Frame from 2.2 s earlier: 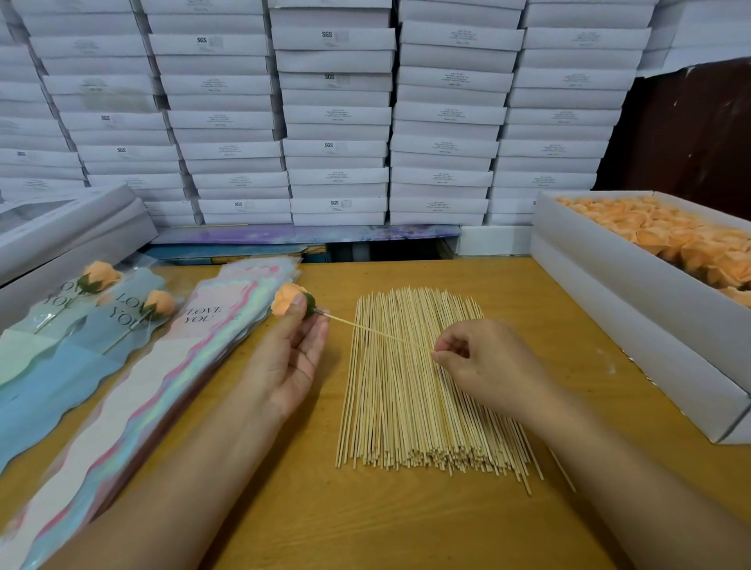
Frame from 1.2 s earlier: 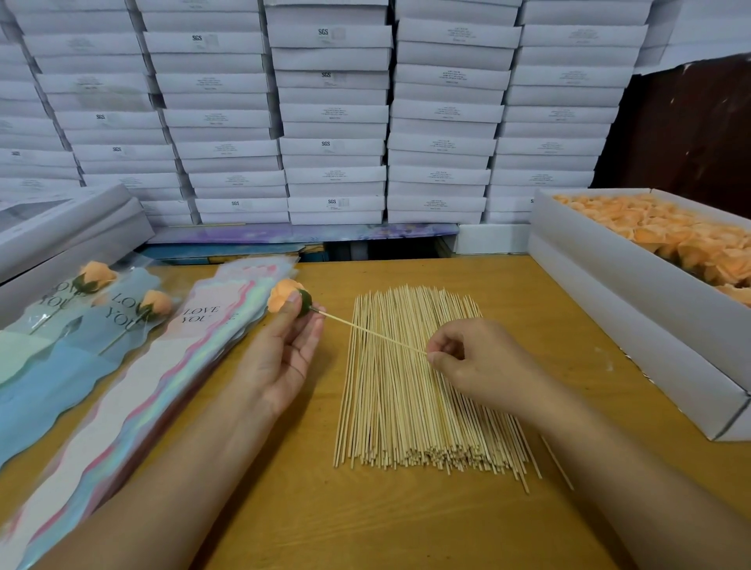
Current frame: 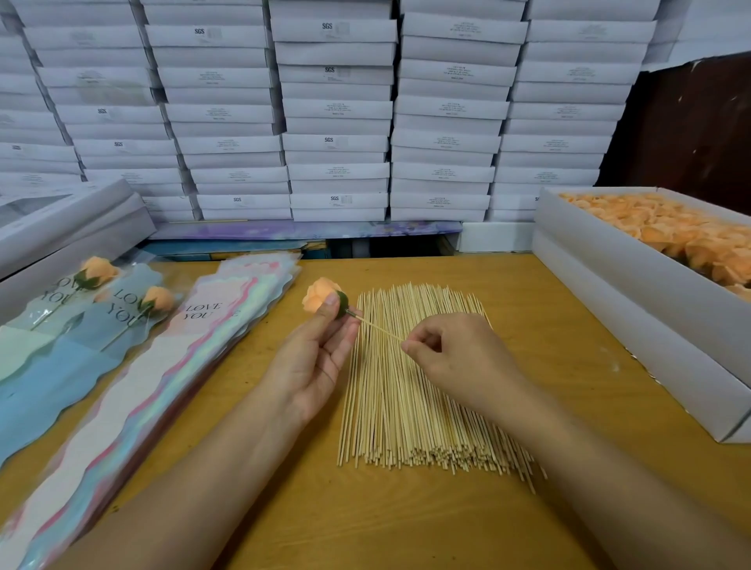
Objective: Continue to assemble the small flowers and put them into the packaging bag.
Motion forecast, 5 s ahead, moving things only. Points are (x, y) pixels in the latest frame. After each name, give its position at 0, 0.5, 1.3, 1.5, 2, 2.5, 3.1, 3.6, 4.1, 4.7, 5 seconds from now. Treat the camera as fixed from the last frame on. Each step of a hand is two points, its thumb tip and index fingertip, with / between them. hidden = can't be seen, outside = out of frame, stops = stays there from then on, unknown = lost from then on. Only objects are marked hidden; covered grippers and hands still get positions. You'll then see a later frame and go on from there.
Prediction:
orange artificial rose head: (325, 297) (332, 302) (333, 295) (333, 297) (433, 224) (429, 223) (434, 216) (449, 214) (450, 213) (448, 212) (440, 219)
thin bamboo stick: (418, 347) (414, 353) (416, 362) (430, 405) (430, 365) (425, 367) (429, 357) (443, 353) (444, 353) (444, 354) (442, 360)
cream LOVE YOU packaging sleeve: (138, 390) (138, 390) (138, 390) (138, 390) (138, 390) (138, 390) (138, 390) (144, 384) (145, 381) (150, 374) (174, 370)
left hand: (339, 302)/(350, 304) (347, 306)/(356, 308) (347, 299)/(358, 304) (345, 298)/(356, 307) (408, 360)/(413, 358) (427, 399)/(424, 384) (386, 352)/(392, 347) (194, 319)/(174, 331) (173, 335)/(148, 328) (144, 340)/(164, 344) (194, 304)/(196, 313)
right hand: (399, 339)/(401, 348) (394, 340)/(398, 349) (388, 347)/(393, 357) (384, 375)/(388, 376) (424, 313)/(414, 308) (420, 320)/(411, 307) (420, 335)/(413, 311) (439, 331)/(427, 307) (440, 331)/(429, 306) (440, 331)/(428, 307) (435, 337)/(423, 314)

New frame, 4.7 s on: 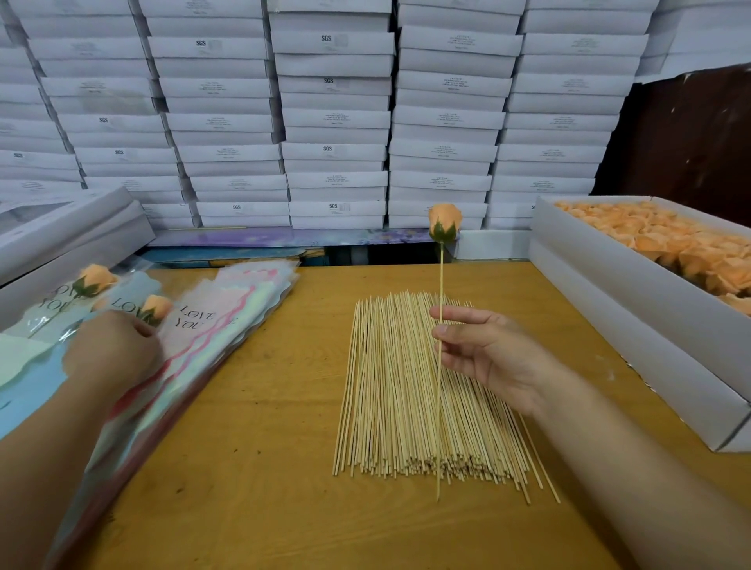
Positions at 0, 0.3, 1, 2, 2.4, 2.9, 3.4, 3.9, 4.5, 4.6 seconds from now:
orange artificial rose head: (444, 222) (435, 229) (430, 229) (401, 242) (410, 235) (410, 244) (410, 251) (407, 249) (411, 244) (412, 242)
thin bamboo stick: (440, 362) (437, 369) (431, 375) (446, 392) (440, 390) (450, 398) (449, 402) (453, 399) (451, 393) (451, 392)
cream LOVE YOU packaging sleeve: (147, 382) (170, 378) (359, 398) (395, 421) (391, 443) (403, 456) (392, 463) (398, 471) (391, 470) (390, 468)
left hand: (142, 348)/(161, 351) (191, 311)/(193, 321) (351, 363)/(352, 366) (386, 352)/(382, 348) (393, 369)/(386, 392) (401, 385)/(404, 390) (389, 384)/(397, 393) (400, 392)/(400, 398) (401, 399)/(399, 394) (401, 398)/(395, 396)
right hand: (436, 340)/(424, 316) (431, 346)/(419, 322) (428, 348)/(413, 326) (431, 366)/(415, 348) (431, 369)/(415, 349) (435, 368)/(421, 351) (431, 370)/(422, 355) (435, 372)/(425, 355) stops

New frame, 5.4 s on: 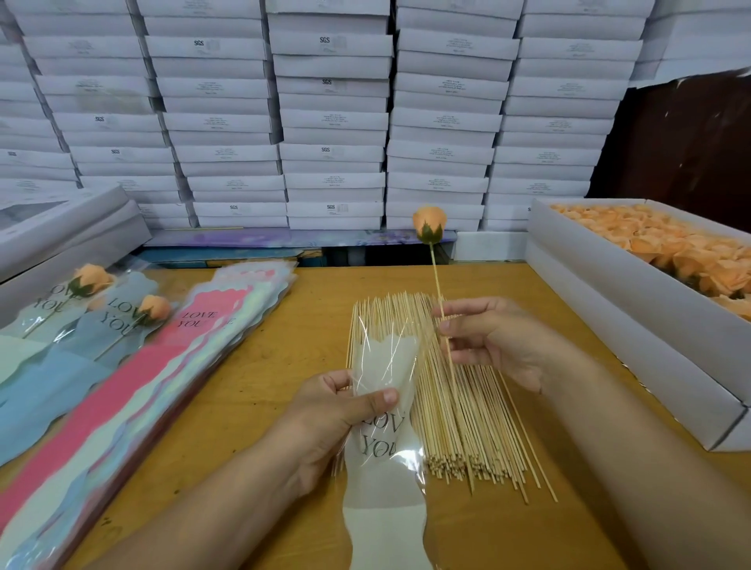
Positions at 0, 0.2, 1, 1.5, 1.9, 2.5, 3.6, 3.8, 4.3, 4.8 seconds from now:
orange artificial rose head: (429, 223) (432, 186) (426, 145) (393, 195) (410, 208) (426, 223) (429, 247) (413, 268) (392, 307) (384, 326)
thin bamboo stick: (451, 362) (448, 313) (415, 266) (388, 329) (399, 351) (414, 363) (404, 391) (397, 412) (387, 449) (384, 462)
left hand: (403, 406)/(389, 384) (401, 407)/(388, 385) (404, 414)/(391, 389) (394, 394)/(389, 381) (404, 407)/(393, 385) (412, 422)/(408, 405) (408, 415)/(405, 396) (406, 407)/(403, 387) (399, 398)/(392, 384) (397, 396)/(387, 374)
right hand: (438, 337)/(428, 316) (436, 287)/(432, 271) (413, 240)/(410, 227) (381, 307)/(382, 296) (392, 301)/(391, 310) (439, 202)/(430, 194) (423, 235)/(422, 225) (412, 248)/(405, 243) (405, 271)/(379, 284) (398, 278)/(374, 305)

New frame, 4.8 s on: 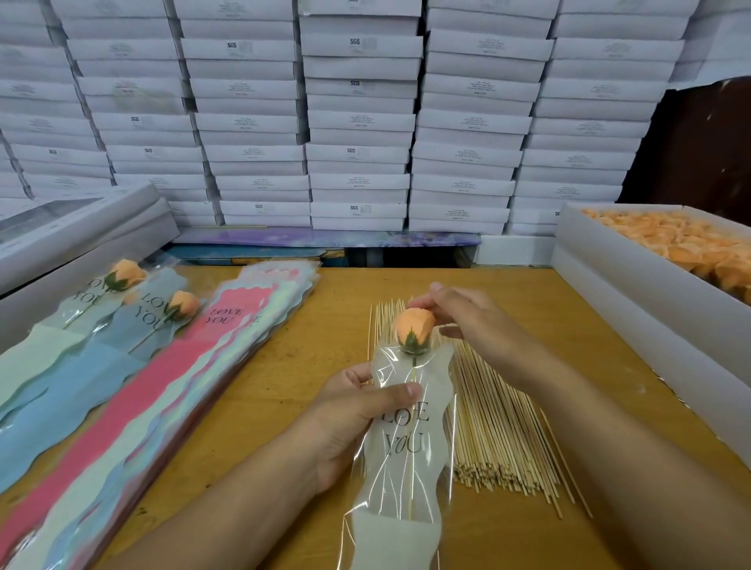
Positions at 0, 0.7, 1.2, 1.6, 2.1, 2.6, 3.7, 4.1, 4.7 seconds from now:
orange artificial rose head: (414, 330) (411, 342) (409, 344) (405, 347) (404, 376) (407, 397) (427, 338) (430, 344) (424, 337)
thin bamboo stick: (413, 468) (396, 473) (395, 475) (382, 478) (400, 497) (390, 503) (414, 451) (429, 458) (423, 454)
cream LOVE YOU packaging sleeve: (401, 468) (387, 471) (385, 472) (375, 472) (389, 473) (382, 474) (402, 440) (417, 443) (414, 438)
left hand: (428, 401)/(415, 378) (410, 354)/(401, 359) (383, 351)/(388, 351) (372, 348)/(385, 353) (372, 343)/(381, 351) (371, 338)/(382, 346) (419, 373)/(407, 362) (443, 425)/(426, 389) (438, 419)/(413, 381)
right hand: (429, 282)/(404, 308) (415, 299)/(403, 326) (410, 346)/(402, 329) (404, 319)/(396, 338) (403, 320)/(397, 357) (397, 327)/(391, 351) (432, 322)/(414, 331) (452, 313)/(423, 324) (458, 306)/(427, 308)

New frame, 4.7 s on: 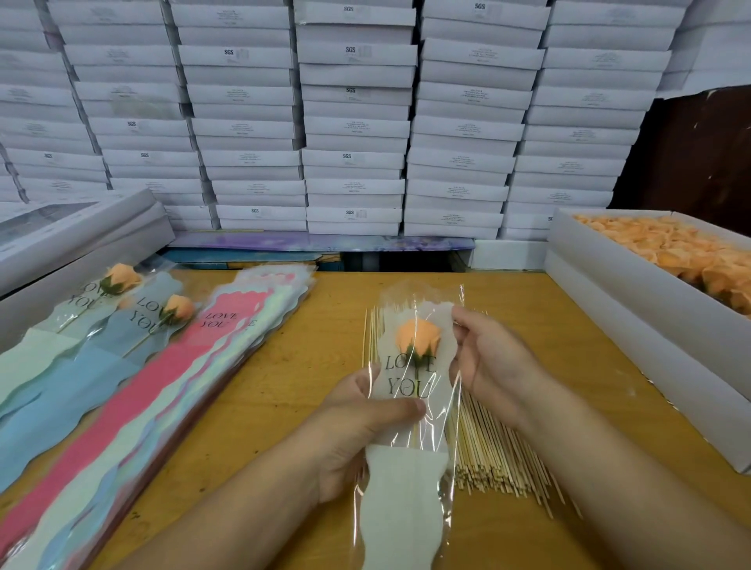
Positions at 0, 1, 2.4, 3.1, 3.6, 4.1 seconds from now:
orange artificial rose head: (418, 341) (437, 318) (426, 296) (162, 239) (163, 267) (164, 294)
thin bamboo stick: (417, 456) (422, 433) (407, 416) (77, 336) hidden hidden
cream LOVE YOU packaging sleeve: (407, 441) (415, 423) (401, 416) (41, 356) (74, 360) (106, 364)
left hand: (431, 421)/(407, 384) (436, 429)/(439, 419) (408, 439)/(414, 413) (112, 333)/(101, 313) unknown
right hand: (451, 310)/(420, 312) (423, 334)/(437, 337) (425, 331)/(415, 331) (464, 319)/(450, 318) (466, 317)/(453, 317) (471, 316)/(457, 315)

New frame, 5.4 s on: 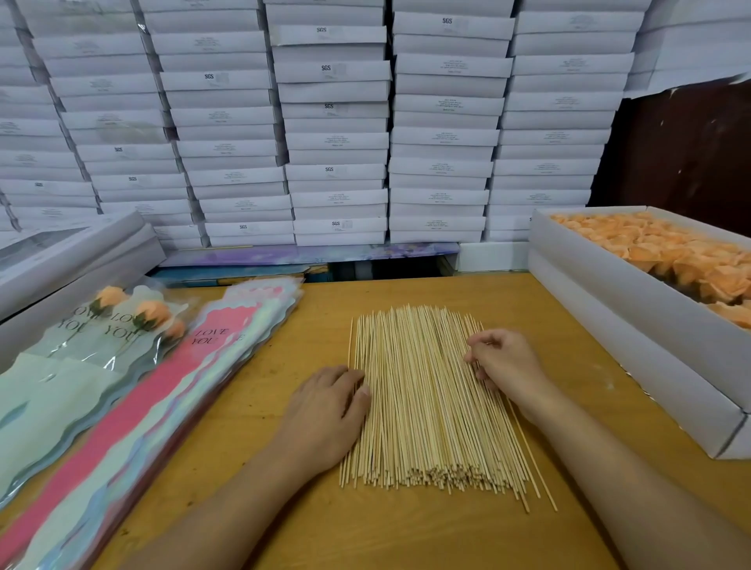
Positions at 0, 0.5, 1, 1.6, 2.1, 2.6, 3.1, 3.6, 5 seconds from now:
orange artificial rose head: (724, 281) (724, 281) hidden hidden hidden (612, 218) (407, 344) (376, 370) (336, 352)
right hand: (475, 344)/(465, 338) (542, 268)/(536, 245) unknown

